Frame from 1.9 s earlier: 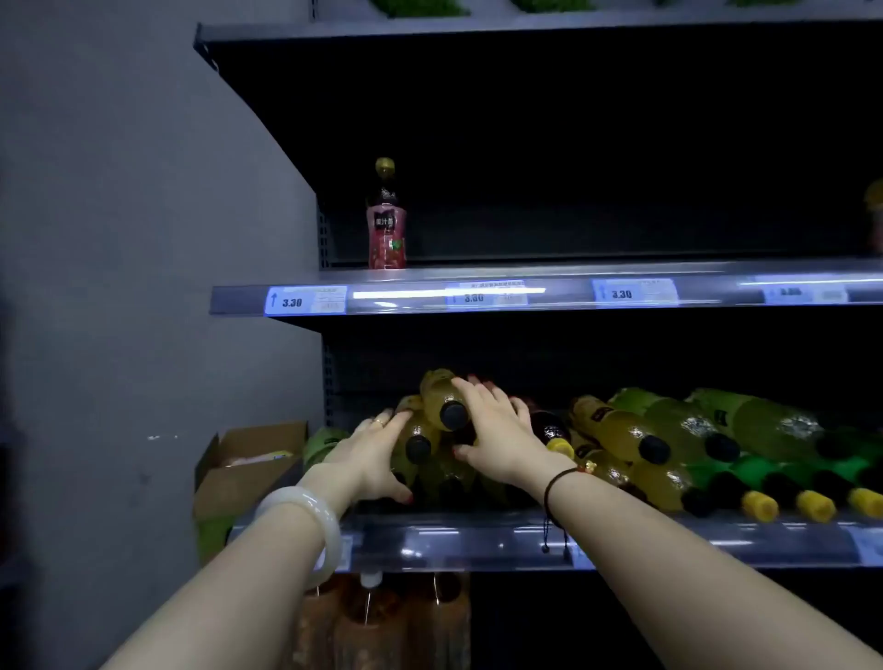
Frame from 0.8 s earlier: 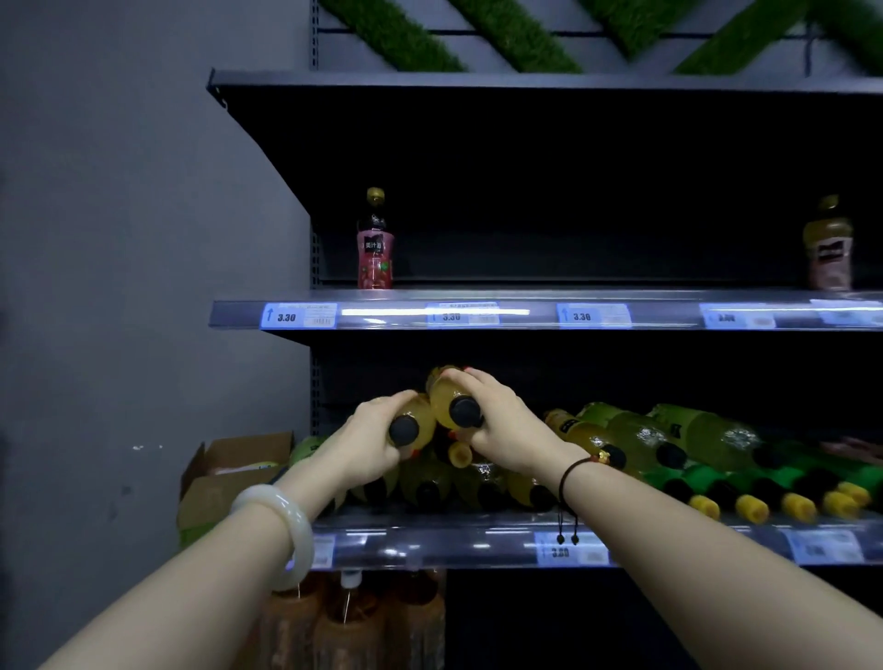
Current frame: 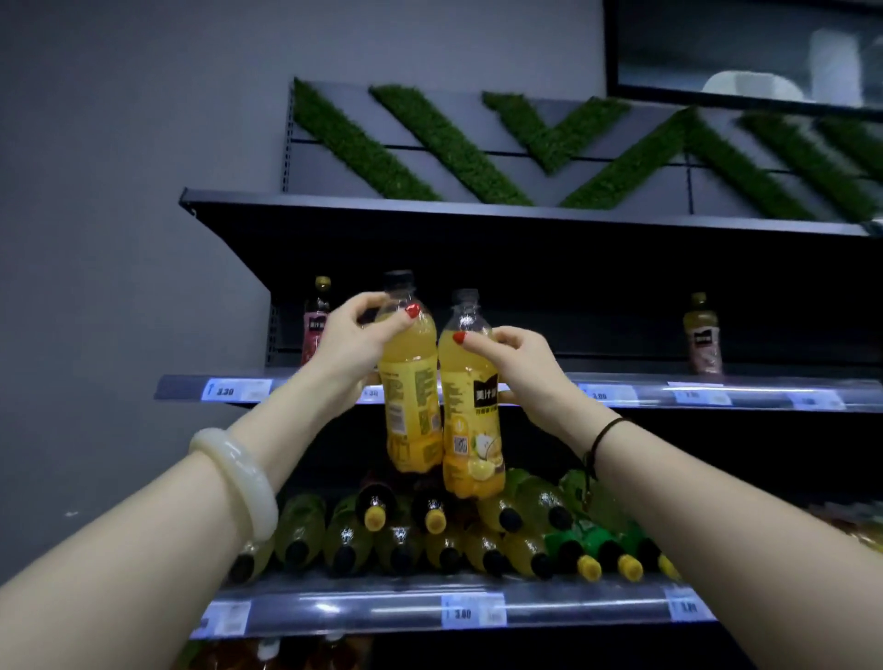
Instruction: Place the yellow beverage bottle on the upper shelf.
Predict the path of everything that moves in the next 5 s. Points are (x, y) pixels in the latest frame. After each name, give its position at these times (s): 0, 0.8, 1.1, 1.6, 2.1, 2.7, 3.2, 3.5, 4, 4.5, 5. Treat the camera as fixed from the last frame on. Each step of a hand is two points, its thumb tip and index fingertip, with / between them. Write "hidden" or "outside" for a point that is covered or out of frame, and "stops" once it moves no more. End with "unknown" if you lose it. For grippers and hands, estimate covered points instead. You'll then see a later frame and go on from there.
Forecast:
yellow juice bottle with black cap: (408, 376) (381, 294) (383, 322) stops
yellow juice bottle with black cap: (470, 397) (425, 294) (419, 317) (422, 326) stops
pink juice bottle with yellow cap: (375, 501) (375, 501) (375, 501) (375, 501) (375, 501) (375, 501) (375, 501) (379, 505) (386, 497) (382, 450) (330, 312)
pink juice bottle with yellow cap: (432, 504) (432, 504) (432, 504) (432, 504) (432, 504) (432, 504) (432, 504) (434, 506) (435, 504) (433, 461) (383, 316)
left hand: (412, 313)/(401, 301) (384, 244)/(369, 240) (386, 271)/(381, 276) (394, 340)/(383, 316) (395, 345)/(375, 321) (419, 380)/(418, 372) (347, 531)/(386, 478) (370, 534)/(390, 473) (381, 523)/(397, 473) (398, 447)/(385, 413) (335, 283)/(327, 276)
right hand: (454, 336)/(466, 356) (421, 250)/(429, 257) (414, 274)/(420, 280) (415, 337)/(423, 321) (413, 337)/(424, 331) (442, 370)/(430, 365) (465, 520)/(431, 481) (446, 534)/(421, 479) (439, 533)/(421, 477) (420, 439)/(432, 419) (373, 274)/(383, 284)

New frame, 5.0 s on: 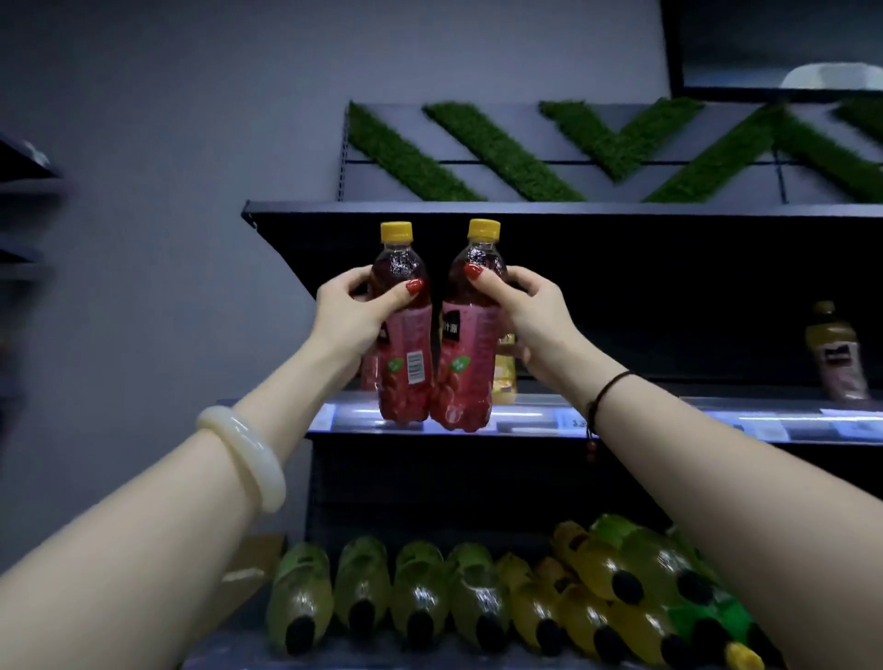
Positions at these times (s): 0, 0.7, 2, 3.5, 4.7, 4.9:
pink juice bottle with yellow cap: (402, 325) (358, 333) stops
pink juice bottle with yellow cap: (470, 326) (404, 333) stops
large pale green drink bottle: (301, 597) (301, 597) (301, 597) (304, 560) (307, 541) (323, 585)
large pale green drink bottle: (362, 586) (362, 586) (362, 586) (369, 553) (384, 541) (412, 575)
left hand: (418, 286)/(408, 278) (368, 293)/(358, 294) (373, 397)/(374, 369) (332, 500)/(323, 495) (331, 571)/(291, 513) (353, 634)/(308, 560)
right hand: (464, 273)/(475, 286) (387, 283)/(411, 293) (411, 378)/(403, 369) (370, 481)/(383, 470) (353, 567)/(397, 498) (379, 616)/(429, 527)

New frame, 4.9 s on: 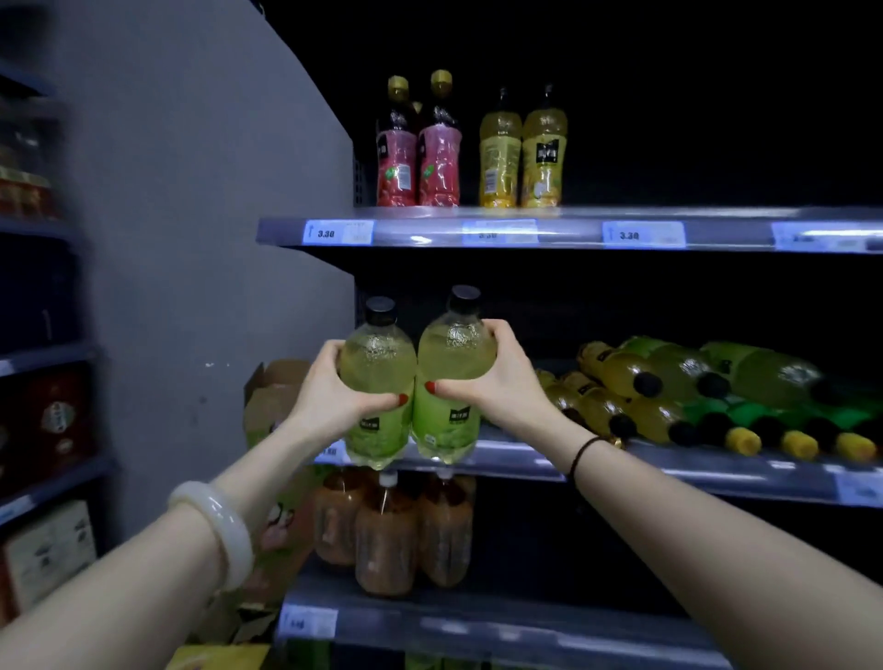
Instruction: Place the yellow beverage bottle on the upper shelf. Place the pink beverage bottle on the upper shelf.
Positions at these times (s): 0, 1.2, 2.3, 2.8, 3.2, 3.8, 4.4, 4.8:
large pale green drink bottle: (377, 383) outside outside stops
large pale green drink bottle: (453, 376) outside outside stops
large pale green drink bottle: (459, 393) (459, 393) (459, 393) (459, 393) (459, 393) (459, 393) (456, 379) (446, 367)
large pale green drink bottle: (509, 390) (509, 390) (509, 390) (509, 390) (509, 390) (509, 390) (505, 384) (504, 368)
left hand: (406, 401)/(363, 350) outside outside outside/(474, 645) (492, 493)/(484, 450) (463, 430)/(465, 372) (471, 405)/(472, 365) (467, 307)/(444, 305)
right hand: (427, 385)/(470, 326) outside outside outside/(496, 654) (519, 495)/(514, 457) (542, 425)/(504, 375) (510, 402)/(495, 364) (502, 302)/(522, 299)

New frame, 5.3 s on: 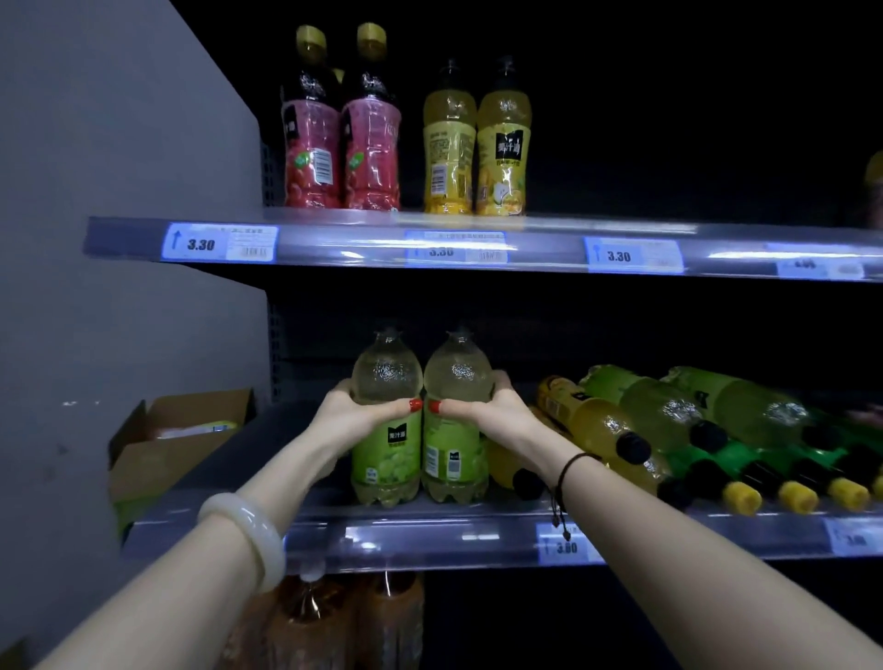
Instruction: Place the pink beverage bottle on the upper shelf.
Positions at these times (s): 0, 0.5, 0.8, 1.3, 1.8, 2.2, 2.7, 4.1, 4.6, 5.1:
large pale green drink bottle: (386, 417) (373, 416) (366, 419) (331, 420) (324, 420) (324, 396) (389, 513) outside outside outside
large pale green drink bottle: (457, 416) (447, 415) (442, 416) (407, 418) (401, 417) (411, 389) (501, 500) outside stops
left hand: (420, 408)/(392, 393) (404, 422)/(369, 390) (399, 424)/(364, 389) (365, 419)/(342, 397) (358, 420)/(333, 395) (367, 415)/(337, 370) (426, 524)/(409, 471) outside outside outside
right hand: (437, 405)/(477, 378) (420, 411)/(459, 379) (413, 409)/(453, 380) (379, 408)/(415, 386) (373, 406)/(408, 386) (383, 386)/(418, 358) (477, 498)/(503, 447) outside outside outside

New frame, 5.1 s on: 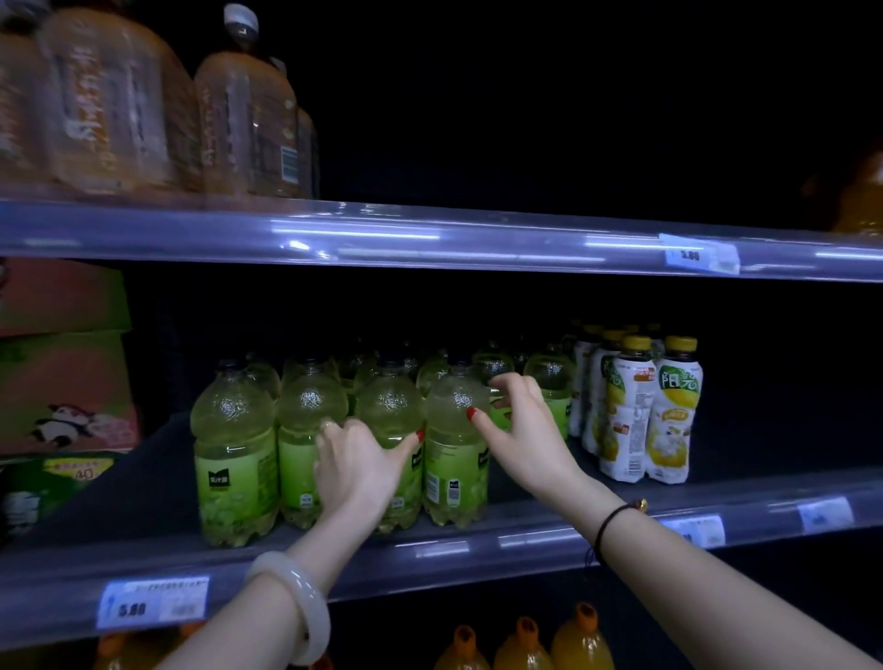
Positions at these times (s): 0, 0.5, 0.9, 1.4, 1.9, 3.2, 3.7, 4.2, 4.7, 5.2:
left hand: (419, 428)/(353, 428) (447, 185)/(437, 180) outside outside outside outside outside outside outside outside
right hand: (470, 406)/(487, 376) (475, 181)/(466, 164) outside outside outside outside outside outside outside outside

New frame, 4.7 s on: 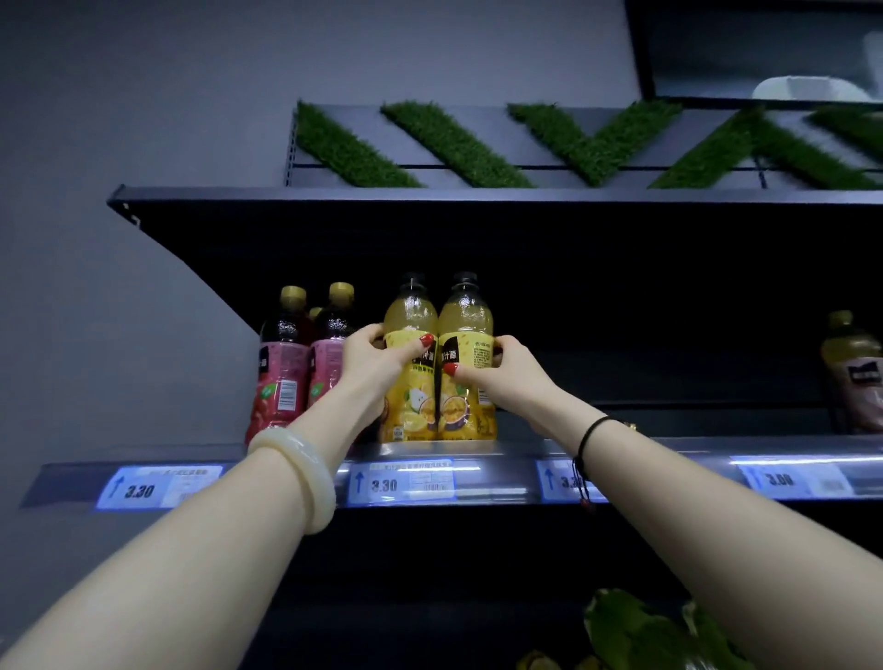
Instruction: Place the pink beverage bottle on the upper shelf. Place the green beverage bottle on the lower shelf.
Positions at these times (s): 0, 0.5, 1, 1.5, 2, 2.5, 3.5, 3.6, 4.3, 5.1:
large pale green drink bottle: (642, 635) (642, 635) (642, 635) (671, 668) (659, 668) (678, 664) hidden hidden outside outside
large pale green drink bottle: (781, 668) (781, 668) (781, 668) (800, 667) (796, 664) (806, 669) hidden hidden outside outside
left hand: (426, 346)/(410, 334) (438, 365)/(396, 328) outside outside/(709, 613) outside/(682, 608) outside/(704, 620) unknown
right hand: (452, 370)/(475, 349) (467, 396)/(490, 380) outside/(664, 654) outside/(792, 627) outside/(775, 603) outside/(777, 616) unknown

